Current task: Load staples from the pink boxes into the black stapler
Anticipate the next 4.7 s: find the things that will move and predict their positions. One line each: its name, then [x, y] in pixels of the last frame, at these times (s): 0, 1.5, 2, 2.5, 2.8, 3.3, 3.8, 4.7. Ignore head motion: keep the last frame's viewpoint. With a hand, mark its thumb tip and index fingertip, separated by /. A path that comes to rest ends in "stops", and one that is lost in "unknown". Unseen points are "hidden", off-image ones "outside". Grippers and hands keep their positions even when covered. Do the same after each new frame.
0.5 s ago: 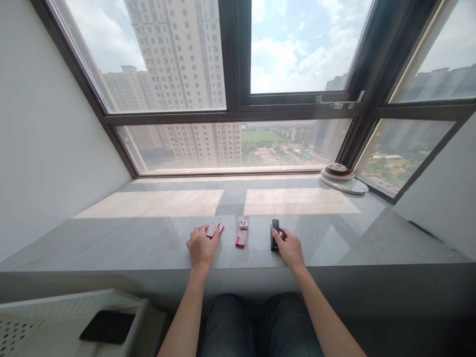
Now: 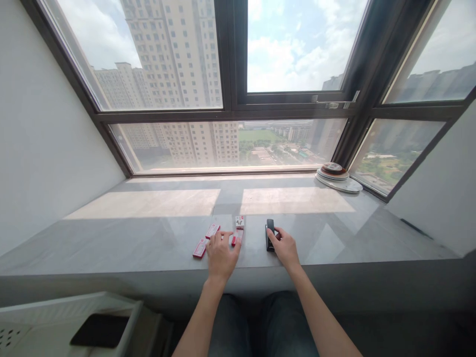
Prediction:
black stapler: [270, 234] [258, 235] [258, 235] [258, 235] [258, 235] [258, 235] [258, 235] [246, 235]
pink staple box: [237, 238] [256, 251] [250, 251] [252, 250] [242, 251] [239, 251] [247, 250] [251, 250]
left hand: [236, 240]/[232, 233] [248, 259]/[246, 249] [245, 258]/[242, 247] [241, 257]/[239, 248] [240, 256]/[239, 249] [239, 257]/[238, 249] [240, 248]/[239, 252] [255, 250]/[246, 248]
right hand: [270, 231]/[272, 231] [273, 239]/[273, 249] [258, 246]/[259, 250] [261, 240]/[262, 240] [240, 237]/[242, 237] [243, 252]/[244, 252] [259, 249]/[263, 254] [241, 237]/[245, 231]

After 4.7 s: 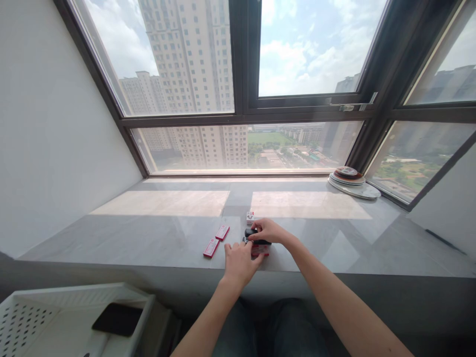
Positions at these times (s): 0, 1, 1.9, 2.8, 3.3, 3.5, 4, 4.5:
black stapler: [257, 237] [265, 240] [250, 239] [210, 238] stops
pink staple box: [261, 252] [225, 245] hidden [199, 246] stops
pink staple box: [222, 232] [225, 232] [235, 228] [199, 227] stops
small white patterned box: [251, 217] [251, 217] [242, 228] [204, 229] stops
left hand: [265, 253]/[256, 249] [229, 249]/[227, 246] [244, 240]/[246, 231] [204, 237]/[206, 228] [255, 245]/[254, 231] [255, 244]/[254, 231] unknown
right hand: [251, 239]/[255, 233] [261, 236]/[265, 234] [250, 239]/[247, 239] [252, 232]/[251, 226] [270, 243]/[272, 229] unknown

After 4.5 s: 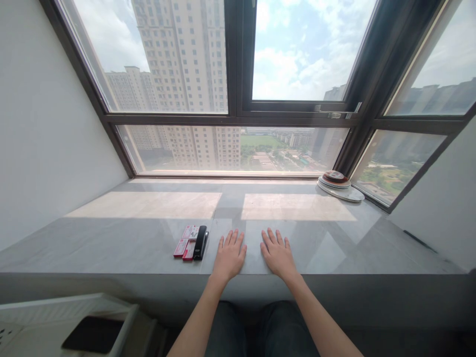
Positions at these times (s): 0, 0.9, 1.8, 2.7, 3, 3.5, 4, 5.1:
black stapler: [200, 242] [200, 242] [200, 242] [200, 242] [200, 242] [200, 242] [200, 242] [247, 238]
left hand: [245, 247]/[246, 234] [245, 247]/[245, 234] [245, 247]/[245, 234] [249, 251]/[245, 234] [248, 250]/[245, 234] [248, 251]/[242, 231] [248, 250]/[244, 234] [238, 266]/[243, 257]

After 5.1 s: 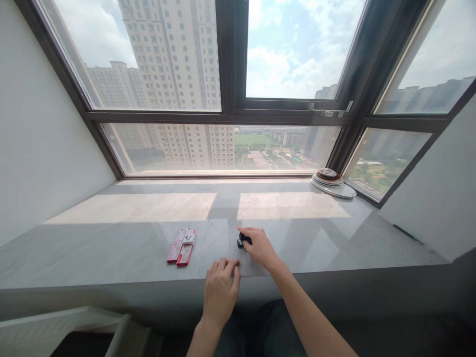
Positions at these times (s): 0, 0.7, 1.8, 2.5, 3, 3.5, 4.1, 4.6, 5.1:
black stapler: [244, 239] [256, 236] stops
pink staple box: [185, 255] [185, 255] [245, 257] [247, 254] [252, 255] [256, 255] [252, 258] stops
silver strip of staples: hidden hidden hidden hidden [262, 249] [262, 252] [245, 241] [240, 243] hidden
left hand: [236, 268]/[241, 260] [236, 255]/[238, 241] [243, 262]/[244, 245] [245, 260]/[245, 245] [244, 261]/[244, 245] [250, 253]/[250, 248] [241, 251]/[238, 244] stops
right hand: [246, 241]/[236, 229] [278, 222]/[274, 219] [255, 251]/[255, 257] [256, 252]/[253, 253] [265, 247]/[262, 247] [265, 257]/[261, 250] [246, 242]/[244, 240] [242, 243]/[241, 241] [249, 240]/[251, 241]

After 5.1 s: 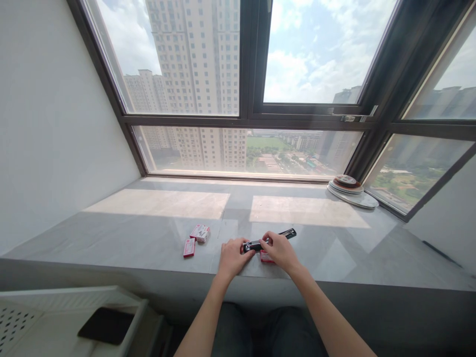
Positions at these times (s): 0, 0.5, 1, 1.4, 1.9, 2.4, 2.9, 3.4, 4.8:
black stapler: [267, 241] [267, 240] [267, 240] [266, 241] [263, 243] [264, 241] [292, 249] [270, 248] [271, 248]
pink staple box: [266, 258] [266, 258] [266, 258] [266, 258] [266, 258] [266, 258] [257, 252] [262, 255] [262, 255]
left hand: [254, 251]/[250, 243] [254, 246]/[253, 243] [253, 246]/[251, 243] [254, 250]/[249, 245] [255, 251]/[251, 245] [251, 249]/[249, 240] [256, 261]/[266, 245] [254, 257]/[252, 238] [198, 236]/[202, 225]
right hand: [263, 241]/[264, 243] [260, 240]/[260, 245] [258, 240]/[259, 246] [263, 242]/[262, 248] [272, 234]/[271, 232] [268, 242]/[268, 240] [294, 244]/[290, 244] [274, 243]/[272, 240] [272, 244]/[271, 245]

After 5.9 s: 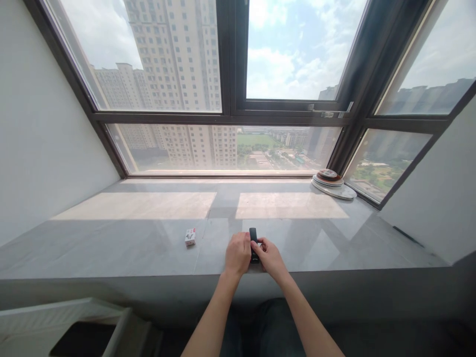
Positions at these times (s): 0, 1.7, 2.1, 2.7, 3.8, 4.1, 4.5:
black stapler: [254, 243] [250, 242] [291, 236] [309, 236] stops
pink staple box: hidden [242, 254] [287, 248] [302, 245] stops
pink staple box: hidden [242, 248] [286, 242] [302, 240] stops
small white patterned box: [190, 237] [242, 234] [283, 230] [295, 228] stops
left hand: [249, 237]/[253, 241] [239, 233]/[240, 234] [283, 229]/[280, 229] [269, 226]/[263, 222] [226, 244]/[227, 232] unknown
right hand: [253, 242]/[254, 243] [245, 263]/[246, 249] [291, 254]/[289, 247] [317, 244]/[324, 231] unknown

